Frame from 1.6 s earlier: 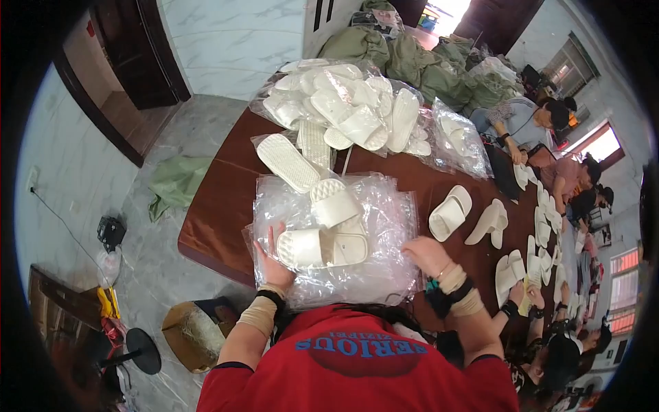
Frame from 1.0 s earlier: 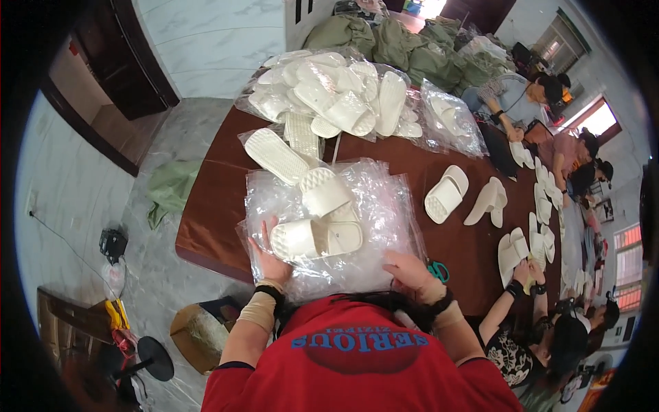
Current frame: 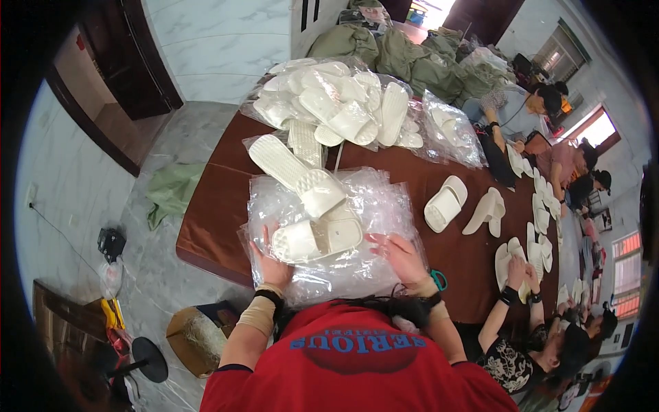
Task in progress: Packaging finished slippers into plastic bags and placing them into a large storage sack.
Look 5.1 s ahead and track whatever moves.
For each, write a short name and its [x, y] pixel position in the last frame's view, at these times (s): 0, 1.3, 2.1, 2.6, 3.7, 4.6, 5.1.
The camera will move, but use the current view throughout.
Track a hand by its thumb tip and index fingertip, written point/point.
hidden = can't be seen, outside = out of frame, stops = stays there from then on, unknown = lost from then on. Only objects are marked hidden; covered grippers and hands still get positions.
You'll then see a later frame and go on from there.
pair of white slippers: [322, 219] [342, 225] [336, 244] [460, 211] [484, 230] stops
white slipper: hidden hidden hidden hidden [385, 116] [325, 222] [325, 222]
white slipper: hidden hidden hidden hidden [378, 133] [350, 265] [350, 265]
clear plastic bag: [335, 237] [319, 240] [316, 245] hidden [331, 236] hidden hidden
clear plastic bag: hidden hidden hidden hidden [381, 122] [332, 242] [333, 246]
left hand: [292, 252]/[290, 231] [272, 247]/[264, 220] [285, 258]/[279, 235] unknown
right hand: [382, 243]/[373, 240] [381, 226]/[374, 214] [363, 232]/[361, 218] [491, 222]/[492, 217] [431, 107]/[439, 100] [331, 153]/[323, 146] [401, 241]/[403, 237]

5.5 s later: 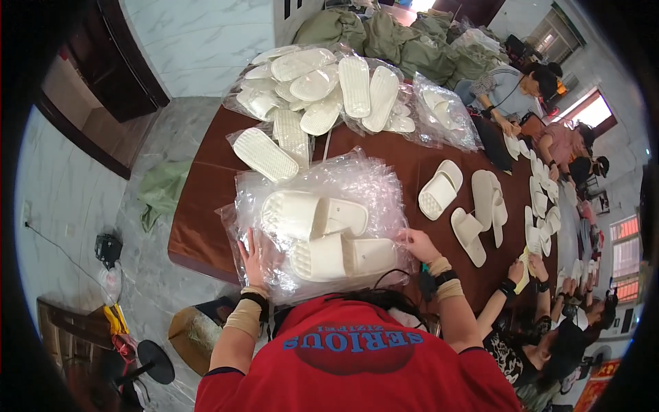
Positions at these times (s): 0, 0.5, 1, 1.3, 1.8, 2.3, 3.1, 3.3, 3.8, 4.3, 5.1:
white slipper: [314, 216] [312, 215] [310, 214] [313, 217] [310, 224] [310, 226] [373, 178] [327, 210] stops
white slipper: [343, 257] [339, 252] [340, 251] [336, 258] [330, 264] [328, 268] [376, 245] [342, 253] [349, 253] stops
teal-handled scissors: [424, 268] [424, 268] [424, 268] [424, 268] [424, 268] [424, 268] [424, 268] [424, 268] [427, 267] [438, 258] [336, 250]
left hand: [279, 254]/[268, 239] [280, 255]/[266, 242] [279, 255]/[268, 241] [284, 257]/[273, 239] [276, 256]/[271, 235] [276, 249]/[266, 225] unknown
right hand: [396, 242]/[396, 238] [372, 231]/[369, 220] [368, 214]/[365, 210] [362, 220]/[366, 209] [360, 251]/[354, 230] [359, 249]/[352, 227] [419, 237]/[418, 211] [374, 239]/[372, 222] [433, 274]/[435, 261] [434, 262]/[440, 247] [344, 254]/[340, 235]

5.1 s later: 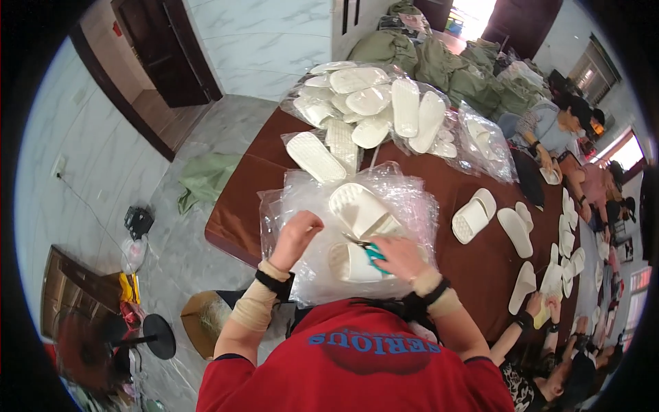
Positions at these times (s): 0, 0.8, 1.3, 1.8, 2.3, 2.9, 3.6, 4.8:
white slipper: [366, 213] [366, 213] [366, 213] [382, 228] [467, 210] [530, 245] stops
white slipper: [360, 263] [360, 263] [374, 258] hidden hidden hidden hidden hidden
white slipper: [342, 146] [342, 146] [342, 146] [342, 146] [342, 146] [342, 146] [341, 142] [389, 213]
white slipper: [316, 159] [316, 159] [316, 159] [316, 159] [316, 159] [316, 159] [316, 162] [389, 251]
teal-handled scissors: [372, 253] [448, 276] [454, 278] stops
clear plastic bag: [328, 152] [328, 152] [328, 152] [328, 152] [328, 152] [328, 152] [327, 154] [389, 234]
left hand: [317, 231]/[316, 226] [182, 304]/[171, 304] [336, 237]/[340, 211] [338, 239]/[342, 215] stops
right hand: [379, 260]/[378, 241] [456, 262]/[457, 252] [390, 259]/[388, 253] [400, 267]/[399, 251] [468, 229]/[478, 222] [370, 168]/[370, 164] [336, 173]/[350, 170] [451, 216]/[447, 217]

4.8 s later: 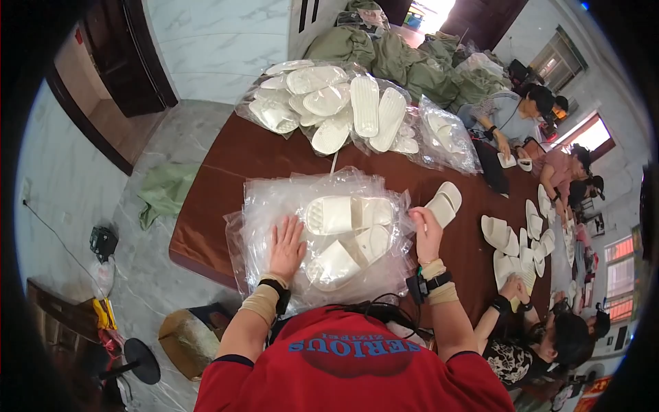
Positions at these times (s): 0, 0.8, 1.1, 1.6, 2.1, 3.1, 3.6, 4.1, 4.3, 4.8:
white slipper: [349, 214] [349, 214] [349, 214] [349, 214] [351, 216] [341, 229] [354, 220] [327, 219] [319, 226] [399, 220]
white slipper: [348, 257] [348, 257] [348, 257] [348, 257] [355, 260] [342, 271] [348, 262] [330, 270] [328, 270] [395, 263]
clear plastic bag: [355, 237] [363, 236] [365, 233] [366, 234] [354, 241] [344, 251] [346, 245] [322, 244] [310, 246] [311, 247]
left hand: [303, 244]/[301, 224] [304, 244]/[302, 223] [302, 245]/[301, 223] [304, 244]/[303, 224] [301, 246]/[299, 225] [297, 248]/[293, 220] [280, 235]/[280, 216] [260, 232]/[261, 214] [256, 230]/[253, 212] unknown
right hand: [417, 214]/[414, 215] [424, 232]/[422, 231] [425, 208]/[421, 208] [414, 223]/[414, 224] [386, 229]/[389, 213] [380, 236]/[377, 241] [381, 234]/[379, 234] [362, 235]/[362, 228] [349, 241]/[348, 235] [426, 238]/[425, 232]

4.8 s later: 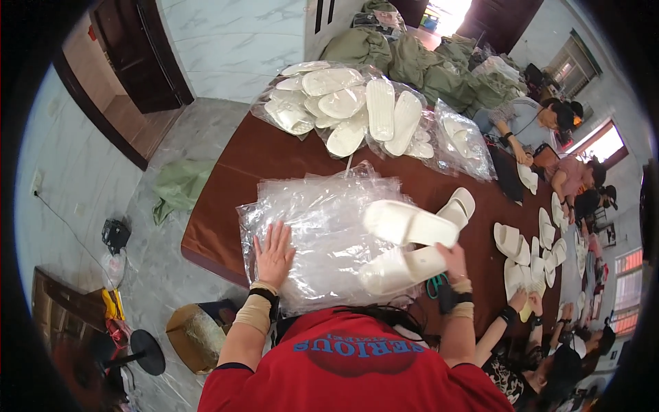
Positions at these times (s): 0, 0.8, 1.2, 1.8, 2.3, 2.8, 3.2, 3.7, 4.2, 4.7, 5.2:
white slipper: [411, 226] [355, 225] [356, 225] [356, 225] [356, 225] [356, 225] [356, 225] [356, 225] [356, 225] [346, 228] [512, 247]
white slipper: [405, 269] [355, 271] [354, 271] [354, 271] [354, 271] [354, 271] [354, 271] [350, 272] [423, 269] [456, 260] [479, 252]
teal-handled scissors: [435, 284] [435, 284] [434, 279] [444, 276] [353, 278] [417, 266] [440, 289] stops
right hand: [437, 245]/[436, 238] [395, 247]/[396, 244] [436, 287]/[442, 271] [436, 279]/[447, 266] [359, 282]/[355, 260] [417, 269]/[420, 253] [438, 268]/[441, 258] [352, 267]/[352, 262] [412, 291]/[414, 274] [369, 255]/[362, 244] [465, 218]/[468, 216]

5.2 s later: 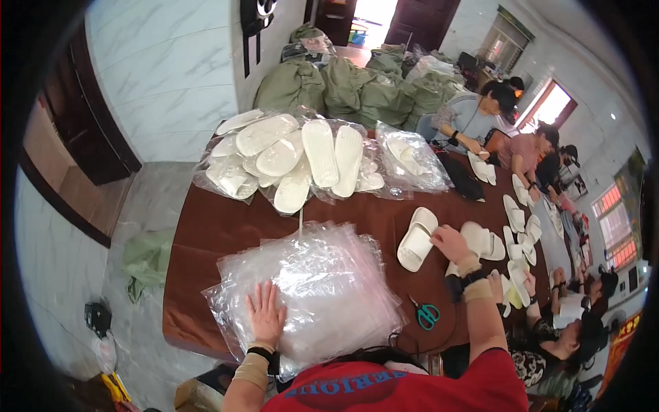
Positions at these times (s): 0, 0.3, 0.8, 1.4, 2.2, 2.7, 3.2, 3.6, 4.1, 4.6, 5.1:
white slipper: [453, 267] [464, 257] stops
pair of white slippers: [334, 157] [334, 157] [340, 157] [303, 315] [290, 314] [282, 307] [307, 299] [301, 308] [421, 269] [433, 278] [433, 278]
clear plastic bag: [334, 157] [334, 157] [342, 164] [311, 311] [296, 311] [284, 302] [304, 298] [293, 307] [303, 306] [297, 305] hidden
stack of clear plastic bags: [307, 297] [307, 297] [307, 297] [307, 297] [307, 297] [307, 297] [307, 297] [307, 297] [307, 297] [295, 295] [292, 297]
left hand: [284, 309]/[272, 287] [286, 310]/[274, 288] [287, 312]/[275, 290] [281, 313]/[273, 296] [270, 318]/[266, 304] [261, 316]/[260, 305] [234, 298]/[239, 291] [250, 304]/[243, 297] [247, 313]/[238, 306] [240, 327]/[204, 324] [256, 325]/[225, 323]
right hand: [430, 241]/[432, 237] [355, 197]/[358, 199] [378, 162]/[376, 160] [373, 326]/[362, 320] [345, 316]/[346, 307] [324, 304]/[325, 287] [335, 295]/[334, 287] [327, 293]/[329, 285] [450, 263]/[451, 259] [343, 300]/[365, 269] [357, 286]/[358, 280]

